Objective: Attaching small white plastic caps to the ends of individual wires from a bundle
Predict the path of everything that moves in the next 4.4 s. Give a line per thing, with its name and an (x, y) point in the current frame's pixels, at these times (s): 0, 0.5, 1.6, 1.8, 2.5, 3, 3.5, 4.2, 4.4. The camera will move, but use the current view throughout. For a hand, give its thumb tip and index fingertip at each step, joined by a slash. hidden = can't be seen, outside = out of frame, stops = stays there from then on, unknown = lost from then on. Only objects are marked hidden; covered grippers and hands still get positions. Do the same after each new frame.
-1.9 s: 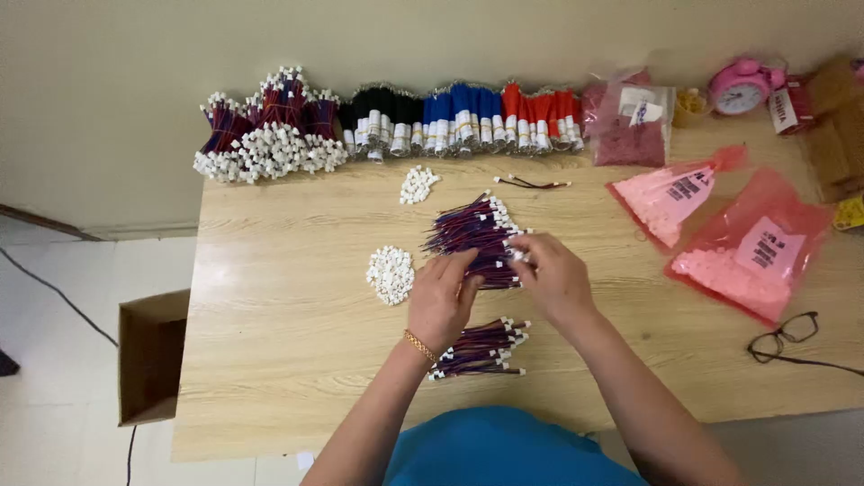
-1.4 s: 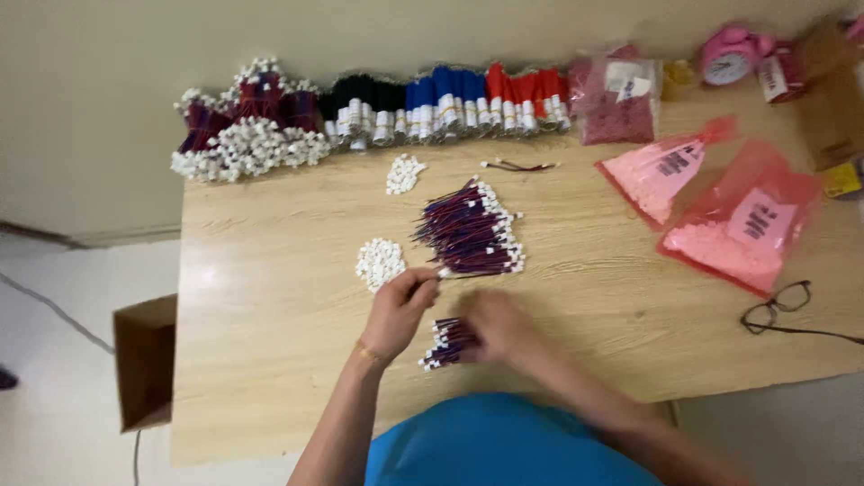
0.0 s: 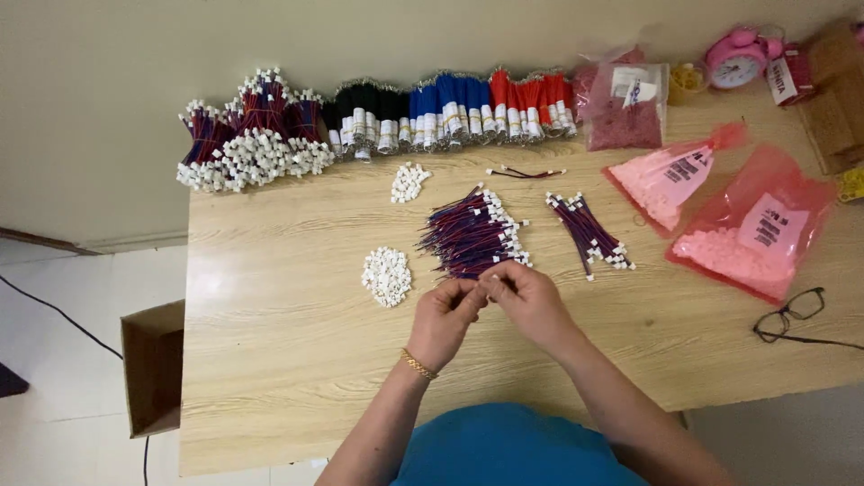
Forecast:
red and blue wire lead: (483, 283) (474, 292) (457, 293) (467, 316) (471, 310) (458, 298) (463, 302) stops
small white plastic cap: hidden hidden hidden (428, 307) (437, 301) (444, 297) (454, 302) stops
left hand: (484, 287)/(486, 289) (454, 307)/(456, 305) (454, 298)/(456, 294) (463, 320)/(462, 317) (435, 306)/(432, 303) (443, 302)/(447, 286) (449, 309)/(453, 295) stops
right hand: (481, 283)/(478, 279) (494, 285)/(499, 254) (463, 298)/(460, 293) (468, 321)/(473, 317) (472, 316)/(473, 316) (465, 307)/(468, 306) (471, 314)/(473, 312) stops

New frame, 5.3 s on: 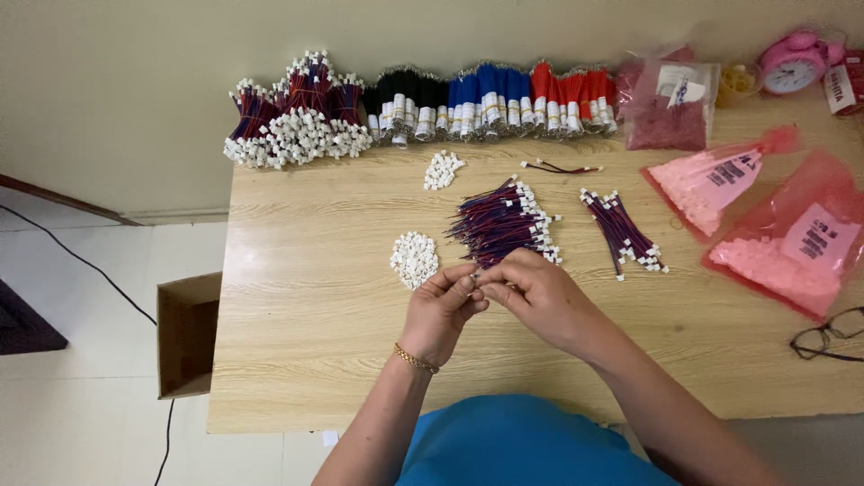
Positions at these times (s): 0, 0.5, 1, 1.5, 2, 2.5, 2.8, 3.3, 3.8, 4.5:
red and blue wire lead: (481, 279) (491, 276) (492, 273) (491, 276) (509, 328) stops
red and blue wire lead: hidden hidden hidden hidden hidden hidden hidden (521, 269) (524, 271) (498, 277)
small white plastic cap: (475, 277) (481, 275) (482, 274) (485, 281) (481, 303) (478, 323) stops
left hand: (469, 280)/(474, 269) (476, 277)/(481, 266) (476, 276)/(482, 265) (483, 284)/(487, 276) (475, 331)/(477, 326) (476, 319)/(476, 307) (482, 312)/(484, 299) (517, 271)/(521, 248) (494, 279)/(498, 279) (491, 283)/(488, 284)
right hand: (488, 286)/(483, 287) (500, 274)/(502, 279) (501, 270)/(504, 279) (494, 279)/(501, 286) (545, 284)/(551, 275) (527, 263)/(533, 249) (524, 257)/(526, 250) (533, 271)/(528, 268) (563, 267)/(561, 257) (509, 281)/(509, 285)

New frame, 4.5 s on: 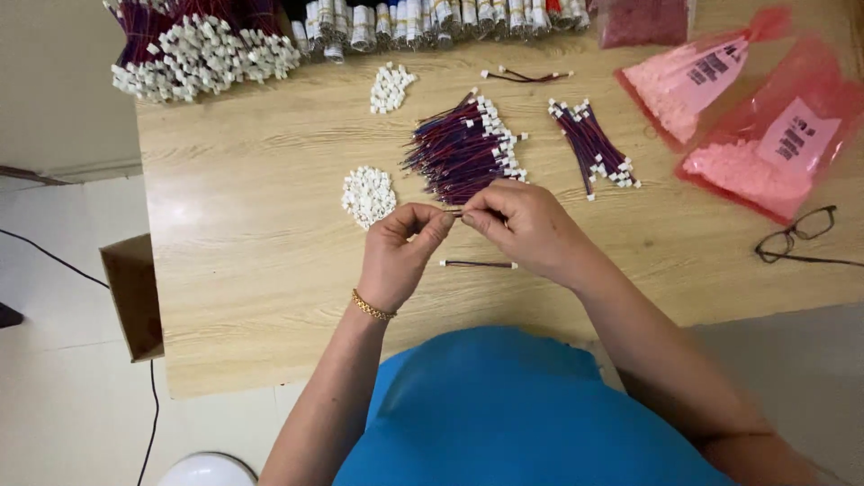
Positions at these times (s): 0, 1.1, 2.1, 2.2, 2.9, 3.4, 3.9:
red and blue wire lead: (456, 211) (460, 233) (464, 218) (464, 214) (450, 208) stops
left hand: (449, 218)/(447, 220) (413, 241)/(407, 230) (416, 199)/(411, 199) (421, 202)/(420, 203) (425, 207)/(436, 192) stops
right hand: (468, 216)/(469, 219) (464, 241)/(464, 237) (470, 227)/(474, 230) (468, 219)/(471, 219) (455, 214)/(461, 220) stops

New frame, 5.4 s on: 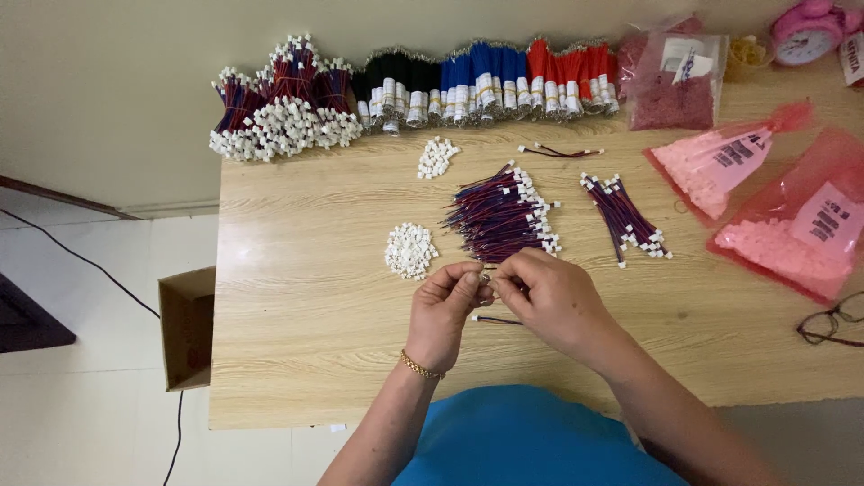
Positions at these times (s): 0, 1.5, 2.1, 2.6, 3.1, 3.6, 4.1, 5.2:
red and blue wire lead: (491, 274) (492, 272) (487, 272) (489, 272) (491, 276) (496, 305) (508, 319) (508, 319)
small white plastic cap: (483, 277) (482, 273) (479, 272) (481, 274) (479, 290) (477, 302) (476, 313) (466, 318)
left hand: (473, 275)/(479, 268) (472, 274)/(478, 267) (471, 270)/(478, 263) (472, 273)/(481, 267) (479, 278)/(485, 269) (474, 303)/(477, 301) (467, 313)/(466, 302) (468, 278)/(472, 280)
right hand: (498, 282)/(502, 284) (502, 278)/(499, 279) (494, 276)/(499, 279) (501, 277)/(506, 283) (499, 279)/(507, 287) (506, 293)/(510, 289) (543, 274)/(546, 264) (554, 260)/(554, 230)

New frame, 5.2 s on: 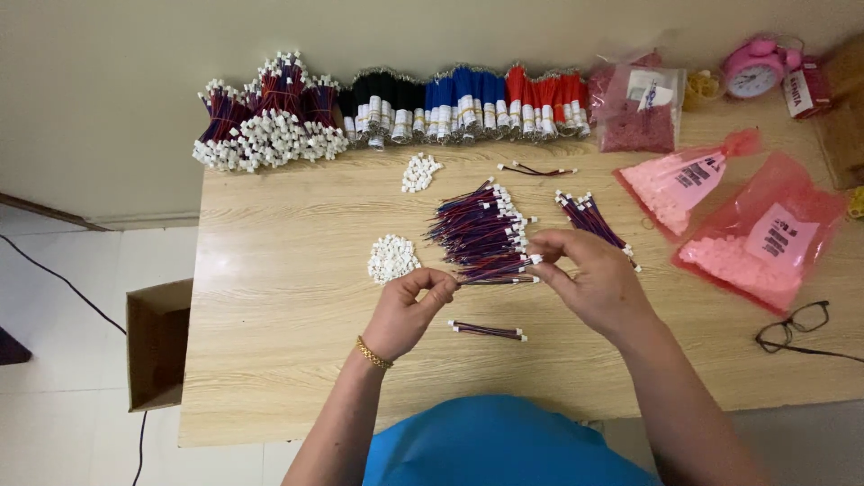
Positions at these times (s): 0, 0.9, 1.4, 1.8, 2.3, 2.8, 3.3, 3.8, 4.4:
red and blue wire lead: (494, 281) (474, 274) (474, 274) (469, 275) (469, 277) (469, 274) (469, 274) (462, 273) (463, 281)
left hand: (453, 284)/(456, 286) (467, 271)/(466, 268) (466, 269)/(467, 274) (456, 268)/(460, 268) (454, 269)/(461, 276) (452, 271)/(457, 271) (456, 273)/(458, 276) (448, 277)/(451, 262) (452, 280)/(461, 288)
right hand: (534, 266)/(534, 237) (480, 275)/(479, 276) (480, 277)/(478, 276) (477, 277)/(477, 279) (480, 276)/(480, 279) (481, 271)/(477, 275) (483, 276)/(478, 276) (473, 278)/(470, 278) (473, 281)/(469, 283)

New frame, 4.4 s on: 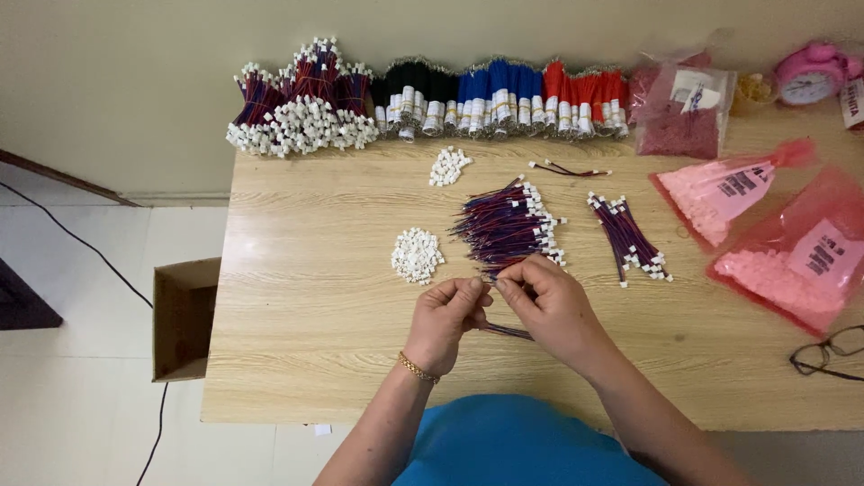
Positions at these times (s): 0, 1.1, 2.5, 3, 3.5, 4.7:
left hand: (479, 279)/(486, 288) (443, 268)/(440, 261) (466, 291)/(474, 282) (465, 288)/(476, 281) (467, 291)/(476, 285) (475, 290)/(482, 283)
right hand: (503, 282)/(498, 284) (497, 285)/(495, 287) (493, 301)/(500, 308) stops

